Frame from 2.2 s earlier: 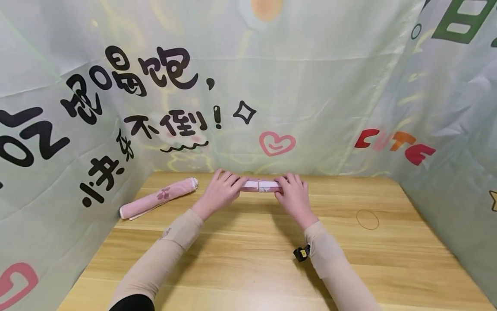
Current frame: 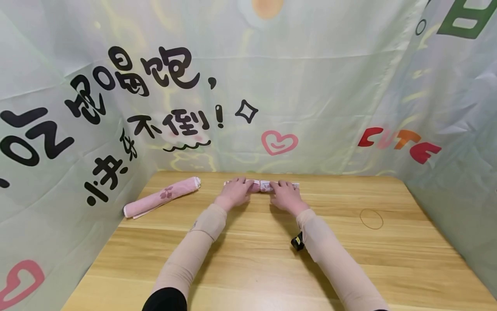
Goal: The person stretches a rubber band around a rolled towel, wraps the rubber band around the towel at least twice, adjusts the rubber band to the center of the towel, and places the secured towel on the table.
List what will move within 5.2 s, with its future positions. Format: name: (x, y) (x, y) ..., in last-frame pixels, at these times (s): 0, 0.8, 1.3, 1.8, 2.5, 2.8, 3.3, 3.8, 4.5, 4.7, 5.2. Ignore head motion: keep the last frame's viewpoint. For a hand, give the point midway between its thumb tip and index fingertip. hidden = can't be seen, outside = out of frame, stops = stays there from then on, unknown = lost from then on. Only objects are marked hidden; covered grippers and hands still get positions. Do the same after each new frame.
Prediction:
left hand: (256, 190) (258, 196) (252, 192) (239, 195) (222, 191) (215, 190) (203, 187) (195, 183) stops
right hand: (275, 191) (275, 195) (278, 198) (291, 203) (311, 201) (325, 197) (351, 193) (372, 195) (377, 204) (379, 206) (382, 210)

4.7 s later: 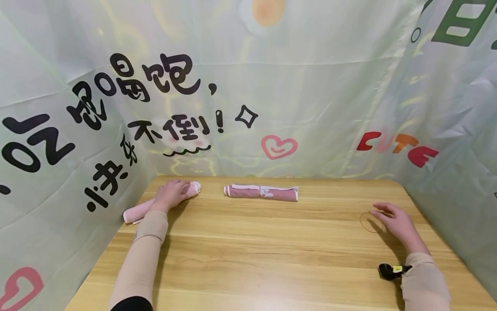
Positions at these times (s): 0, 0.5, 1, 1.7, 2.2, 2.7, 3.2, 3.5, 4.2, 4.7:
light pink rolled towel: (162, 202) (162, 202) (161, 202) (161, 204) (162, 205) (162, 207) (162, 209) (162, 210) (166, 208) (176, 205)
left hand: (193, 188) (193, 189) (189, 188) (193, 190) (195, 191) (194, 194) (195, 198) (196, 198) (200, 195) (206, 191)
right hand: (378, 210) (381, 213) (381, 214) (382, 214) (382, 214) (383, 218) (384, 222) (385, 223) (386, 217) (388, 208)

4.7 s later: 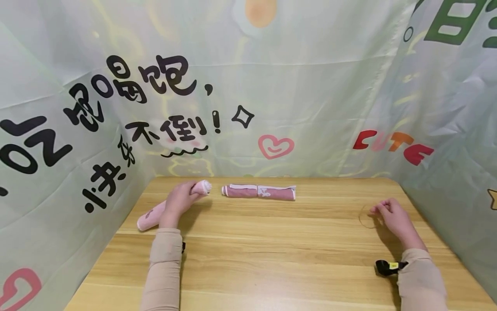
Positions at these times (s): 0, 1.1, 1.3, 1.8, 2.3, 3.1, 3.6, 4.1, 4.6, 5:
light pink rolled towel: (173, 206) (192, 207) (195, 207) (205, 209) (218, 210) (228, 210) (231, 212) (234, 213) (241, 214) (240, 214)
thin brown rubber band: (369, 216) (367, 196) (365, 198) (360, 199) (343, 199) (305, 196) (284, 196) (273, 197) (271, 201) (267, 201)
left hand: (204, 191) (224, 194) (227, 195) (238, 198) (251, 199) (259, 196) (264, 198) (267, 198) (274, 202) (270, 201)
right hand: (384, 206) (379, 190) (377, 190) (377, 190) (356, 188) (306, 197) (283, 198) (273, 198) (270, 200) (269, 202)

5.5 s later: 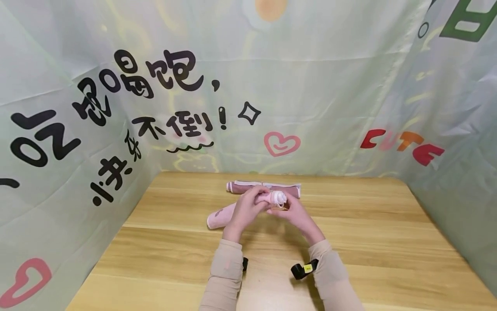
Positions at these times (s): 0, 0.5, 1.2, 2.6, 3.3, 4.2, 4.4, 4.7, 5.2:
thin brown rubber band: (270, 200) (267, 202) (264, 203) (259, 193) (270, 199) (270, 204) (269, 202) (271, 198) (259, 184)
left hand: (274, 198) (270, 192) (261, 187) (259, 184) (272, 200) (271, 203) (270, 200) (271, 196) (262, 182)
right hand: (274, 203) (269, 213) (276, 212) (274, 192) (275, 196) (271, 207) (274, 204) (278, 201) (284, 197)

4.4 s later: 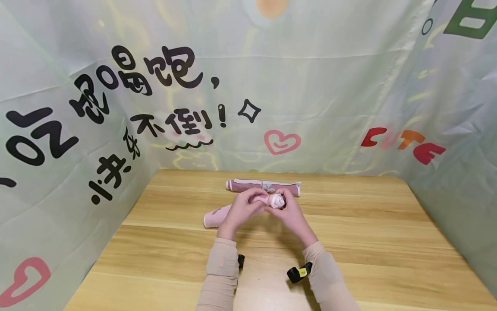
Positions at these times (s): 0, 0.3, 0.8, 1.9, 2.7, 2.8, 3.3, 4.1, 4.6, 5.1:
light pink rolled towel: (242, 210) (245, 209) (244, 204) (248, 202) (268, 209) (269, 209) (274, 212) (276, 213) (273, 213) (276, 211)
thin brown rubber band: (269, 200) (271, 197) (259, 183) (233, 179) (247, 189) (248, 190) (249, 195) stops
left hand: (270, 199) (271, 195) (262, 181) (229, 176) (246, 188) (248, 189) (248, 190) (248, 192) (240, 188) (246, 188)
right hand: (274, 203) (278, 200) (284, 196) (281, 193) (258, 200) (260, 202) (263, 203) (263, 203) (261, 203) (266, 202)

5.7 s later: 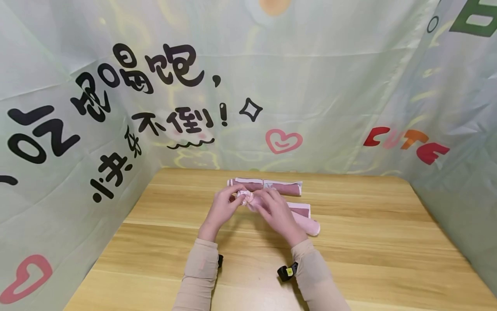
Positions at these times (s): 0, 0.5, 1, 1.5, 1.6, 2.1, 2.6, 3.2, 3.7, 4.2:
light pink rolled towel: (280, 213) (283, 215) (282, 215) (281, 215) (282, 215) (282, 219) (282, 225) (269, 227) (268, 229) (273, 225)
thin brown rubber band: (251, 199) (253, 201) (253, 202) (256, 202) (255, 202) (255, 204) (256, 207) stops
right hand: (258, 201) (258, 201) (258, 201) (260, 197) (260, 197) (260, 202) (263, 214) (265, 218) (260, 214) (258, 212)

